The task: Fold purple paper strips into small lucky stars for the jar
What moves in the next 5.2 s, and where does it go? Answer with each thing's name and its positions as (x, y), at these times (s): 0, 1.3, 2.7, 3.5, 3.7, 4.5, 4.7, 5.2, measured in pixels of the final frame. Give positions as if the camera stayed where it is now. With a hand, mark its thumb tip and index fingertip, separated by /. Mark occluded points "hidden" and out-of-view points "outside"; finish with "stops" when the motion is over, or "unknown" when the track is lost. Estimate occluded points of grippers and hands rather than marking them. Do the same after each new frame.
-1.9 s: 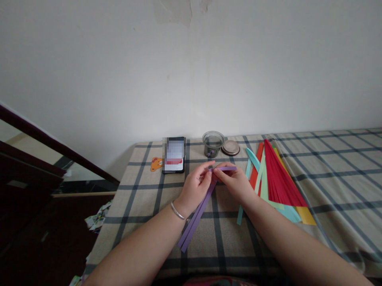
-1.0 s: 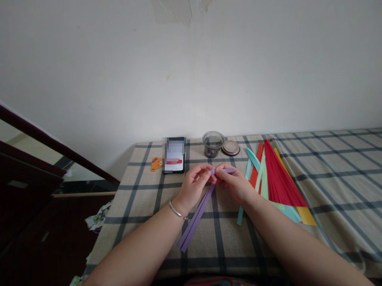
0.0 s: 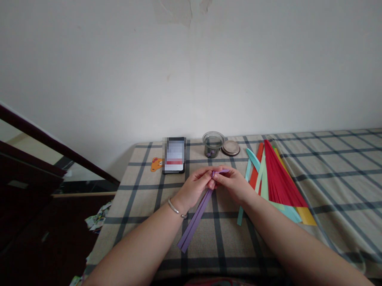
left hand: (213, 172)/(221, 172) (211, 172)/(213, 169) (214, 173)/(220, 168) (213, 172)/(213, 171) (211, 171)/(213, 169) (212, 172)/(214, 170) stops
right hand: (212, 175)/(214, 178) (216, 168)/(217, 172) (215, 170)/(216, 175) stops

